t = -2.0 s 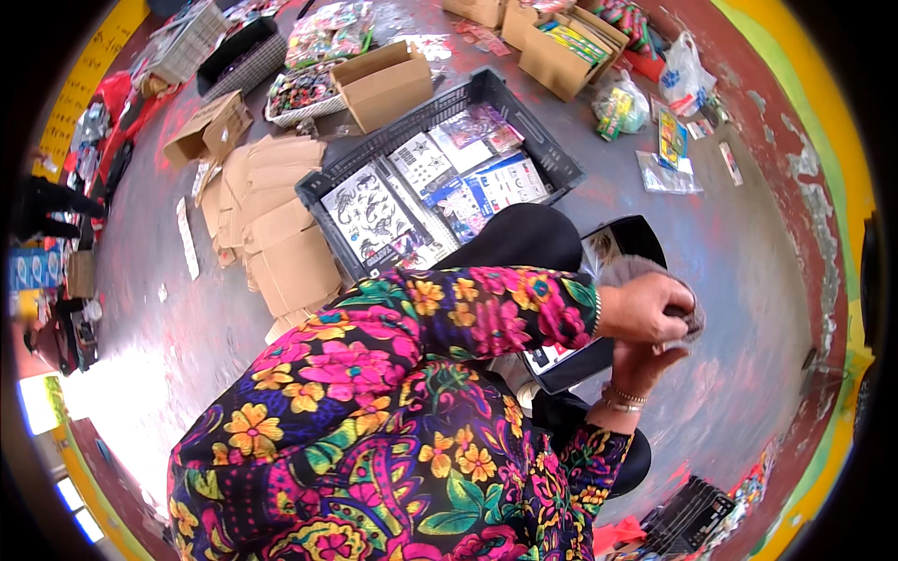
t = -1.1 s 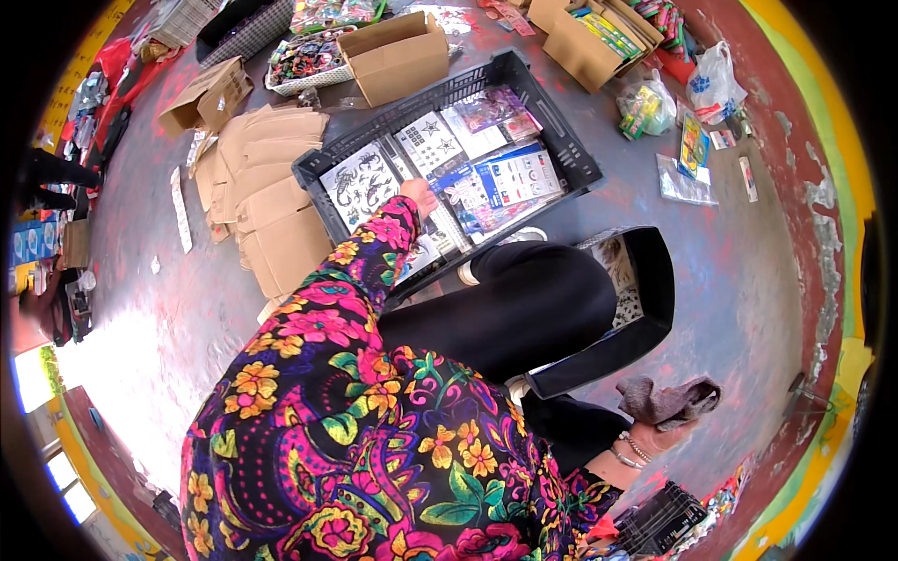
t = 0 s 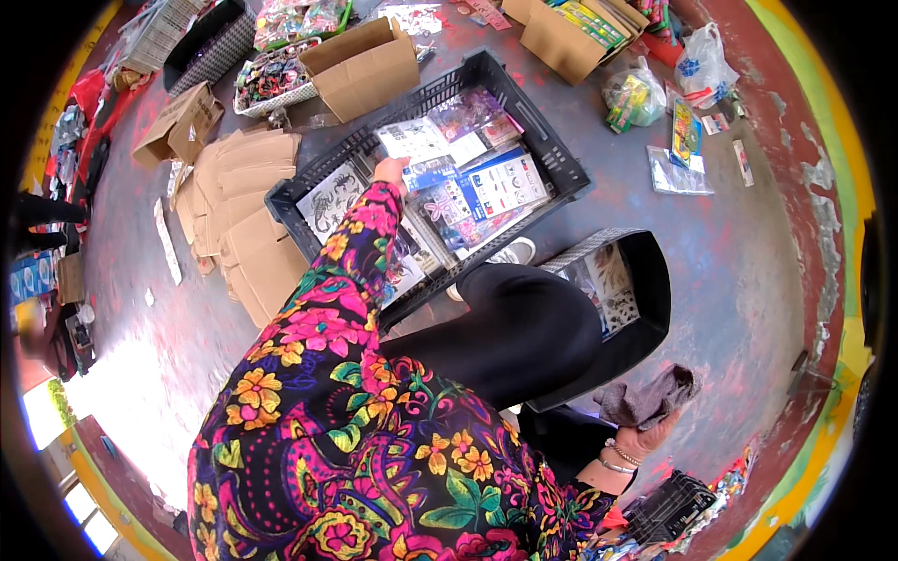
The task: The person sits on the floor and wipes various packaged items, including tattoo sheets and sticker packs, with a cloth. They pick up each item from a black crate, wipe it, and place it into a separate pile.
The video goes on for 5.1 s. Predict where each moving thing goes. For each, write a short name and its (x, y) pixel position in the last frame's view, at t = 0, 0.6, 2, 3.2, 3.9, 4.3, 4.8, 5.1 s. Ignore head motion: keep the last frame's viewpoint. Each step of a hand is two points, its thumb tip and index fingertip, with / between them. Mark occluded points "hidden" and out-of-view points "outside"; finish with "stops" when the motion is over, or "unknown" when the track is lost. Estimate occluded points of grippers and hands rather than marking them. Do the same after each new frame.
gray-mauve wiping cloth: (645, 398) (624, 371) (674, 387) (590, 338) (587, 341) (605, 349) (595, 342) (590, 341)
star tattoo sheet: (413, 142) (637, 186) (758, 403) (645, 280) (641, 289) (656, 277) (645, 285) (642, 287)
flag sticker sheet with blue header: hidden (564, 245) (636, 261) (586, 304) (577, 301) (608, 292) (584, 290) (583, 293)
left hand: (406, 159)/(411, 154) (563, 184)/(582, 163) (623, 241)/(637, 236) (618, 254)/(633, 243) (614, 235)/(626, 240) (617, 230)/(634, 240) stops
right hand: (680, 410)/(674, 383) (662, 347)/(663, 316) (711, 401)/(714, 390) (620, 313)/(625, 304) (602, 327)/(626, 306) (637, 329)/(646, 319) (607, 327)/(626, 312) (607, 325)/(620, 311)

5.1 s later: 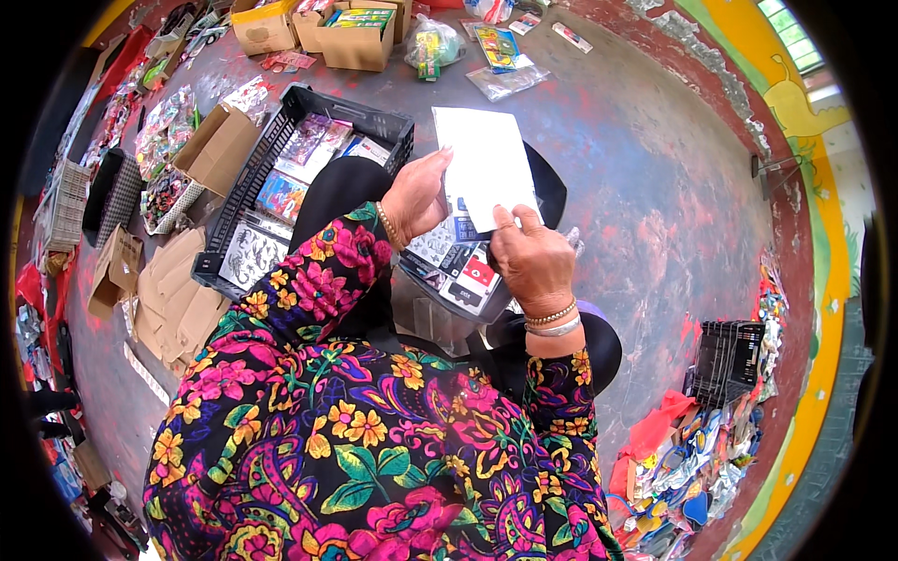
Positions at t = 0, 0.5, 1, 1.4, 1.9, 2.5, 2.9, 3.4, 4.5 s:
gray-mauve wiping cloth: (495, 258) (550, 255) (580, 266) (552, 270) (498, 269) (490, 269) (562, 219) (493, 177) (564, 195)
star tattoo sheet: (487, 165) (507, 142) (598, 150) (559, 142) (487, 153) (479, 157) (477, 166) (512, 212) hidden
flag sticker sheet with blue header: (467, 222) (498, 197) (471, 156) (484, 162) (477, 231) (470, 229) (489, 237) hidden hidden
left hand: (449, 146)/(477, 148) (455, 147)/(483, 148) (448, 147)/(466, 136) (461, 153)/(478, 136) (440, 127)/(480, 126) (463, 148)/(481, 143) (465, 157)/(484, 151) (478, 237)/(498, 215) unknown
right hand: (504, 234)/(504, 211) (575, 209)/(576, 197) (626, 220)/(616, 226) (587, 213)/(583, 217) (524, 213)/(518, 220) (513, 214)/(506, 224) (622, 205)/(600, 195) (496, 199)/(510, 168) (573, 208)/(577, 191)

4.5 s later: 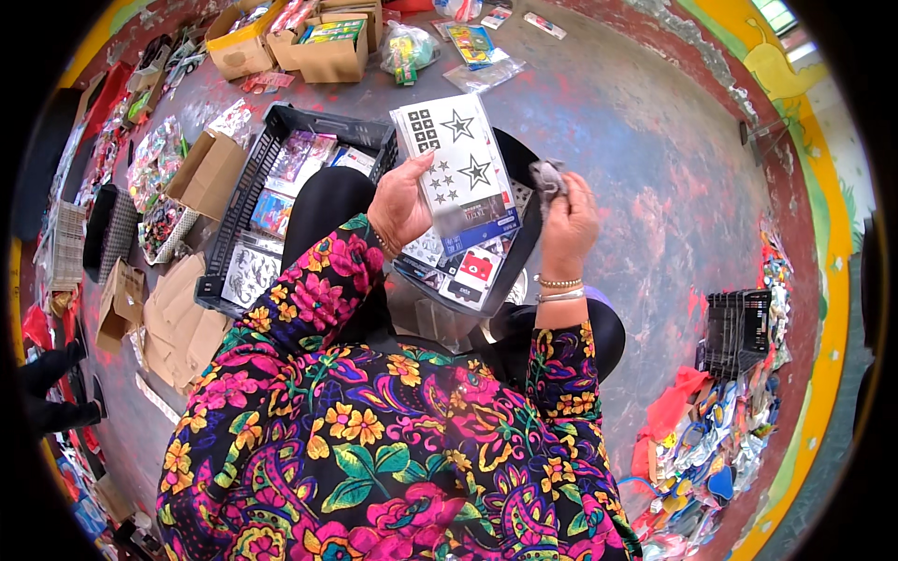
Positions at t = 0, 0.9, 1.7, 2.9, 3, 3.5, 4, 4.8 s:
gray-mauve wiping cloth: (547, 181) (510, 241) (512, 250) (520, 258) (520, 258) (525, 258) (551, 219) (403, 126)
star tattoo sheet: hidden (446, 150) (462, 167) (486, 184) (488, 185) (517, 166) (591, 148) (577, 176)
flag sticker sheet with blue header: hidden (473, 217) (473, 238) (458, 251) (456, 252) (478, 238) (544, 151) (533, 207)
right hand: (557, 193)/(559, 175) (522, 207)/(518, 201) (511, 209)/(510, 210) (510, 216)/(509, 200) (511, 218)/(507, 218) (531, 204)/(529, 214) (586, 182)/(580, 186) (578, 204)/(577, 198)

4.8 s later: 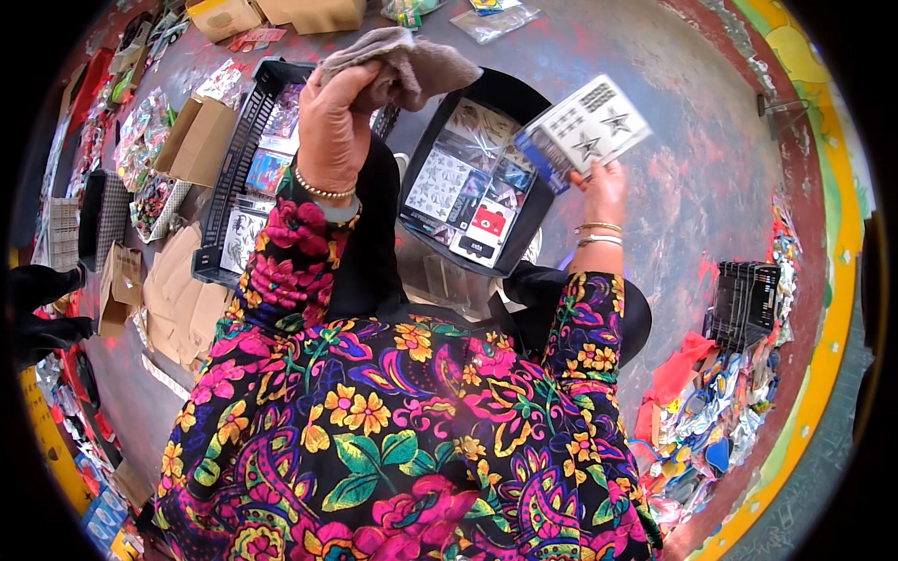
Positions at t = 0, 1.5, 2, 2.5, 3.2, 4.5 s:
gray-mauve wiping cloth: (400, 67) (450, 142) (454, 156) (454, 164) (454, 164) (641, 191)
star tattoo sheet: (591, 128) (535, 180) (533, 181) (534, 182) (533, 183) (435, 172)
flag sticker sheet with blue header: (543, 158) (501, 216) hidden hidden (504, 221) hidden
left hand: (360, 66)/(378, 43) (418, 142)/(390, 128) (426, 162)/(399, 140) (425, 166)/(399, 149) (426, 178)/(421, 157) (283, 164)/(291, 162)
right hand: (591, 158)/(590, 151) (539, 201)/(554, 198) (496, 191)/(505, 176) (496, 191)/(509, 173) (506, 198)/(516, 177) (686, 171)/(665, 154)

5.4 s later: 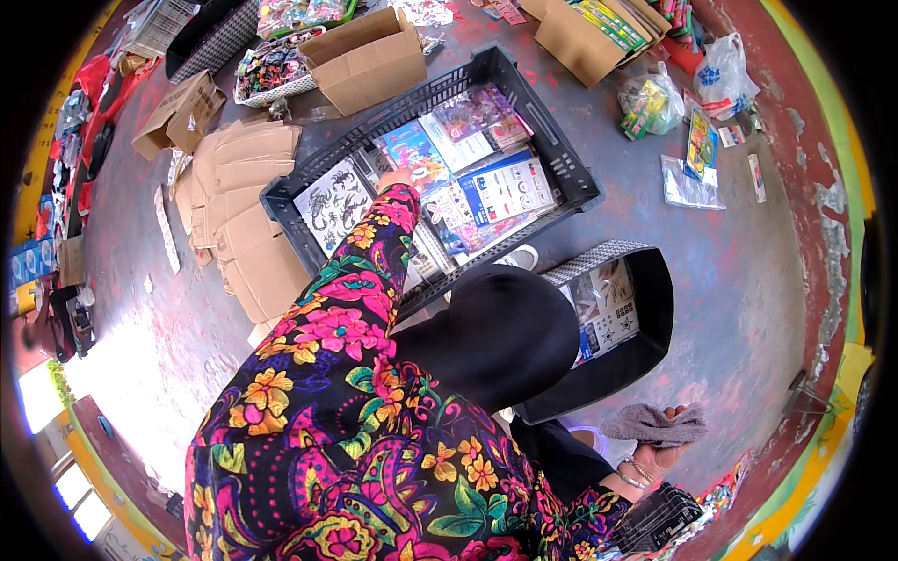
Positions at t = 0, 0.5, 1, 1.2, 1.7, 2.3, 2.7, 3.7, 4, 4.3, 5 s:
gray-mauve wiping cloth: (652, 425) (651, 422) (648, 430) (650, 419) (671, 395) (656, 355) (654, 338) (645, 363) (650, 365) (643, 364) (634, 400)
blue cartoon sticker packs: (414, 154) (410, 158) (421, 153) (416, 151) (340, 175) (714, 334) (707, 350) (685, 350) (691, 349) (697, 367) (685, 400)
pink tattoo packet: hidden hidden hidden hidden hidden (637, 209) (665, 259) (657, 280) (645, 288) (604, 331) (665, 297)
left hand: (411, 177)/(415, 167) (413, 190)/(409, 190) (419, 165)/(424, 164) (410, 158)/(412, 157) (336, 178)/(343, 172) (643, 259)/(661, 239) (656, 307)/(671, 291) (660, 264)/(673, 247) (646, 283)/(665, 278) (648, 320)/(648, 320) (636, 305)/(657, 315)
right hand: (698, 425)/(691, 410) (695, 428)/(688, 408) (694, 432)/(687, 412) (694, 420)/(687, 400) (706, 425)/(706, 393) (682, 354)/(697, 298) (668, 329)/(682, 313) (669, 351)/(675, 338) (674, 357)/(684, 342) (665, 355)/(677, 335) (687, 380)/(671, 360)

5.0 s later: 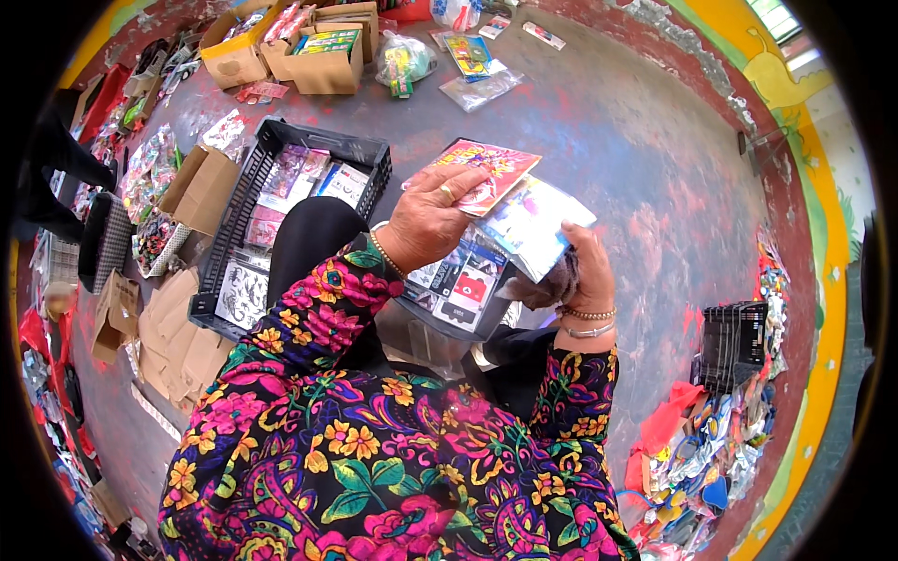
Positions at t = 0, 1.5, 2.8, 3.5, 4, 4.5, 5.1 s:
gray-mauve wiping cloth: (544, 285) (526, 281) (538, 268) (530, 274) (491, 206) (526, 196) (498, 201)
blue cartoon sticker packs: (535, 224) (489, 187) (526, 179) (467, 177) (499, 185) (495, 229) (511, 197)
pink tattoo packet: (477, 174) (448, 216) (464, 194) (527, 183) (554, 223) (549, 246) (543, 272)
left hand: (461, 204)/(483, 193) (462, 169)/(476, 157) (446, 150)/(475, 172) (455, 193)/(481, 165) (485, 236)/(513, 216) (483, 267)/(504, 253) (479, 254)/(504, 244)
right hand: (578, 221)/(550, 220) (525, 228)/(518, 231) (534, 237)/(542, 217) (534, 270)/(533, 230) (487, 237)/(498, 192) (522, 214)/(537, 182) (485, 226)/(489, 195)

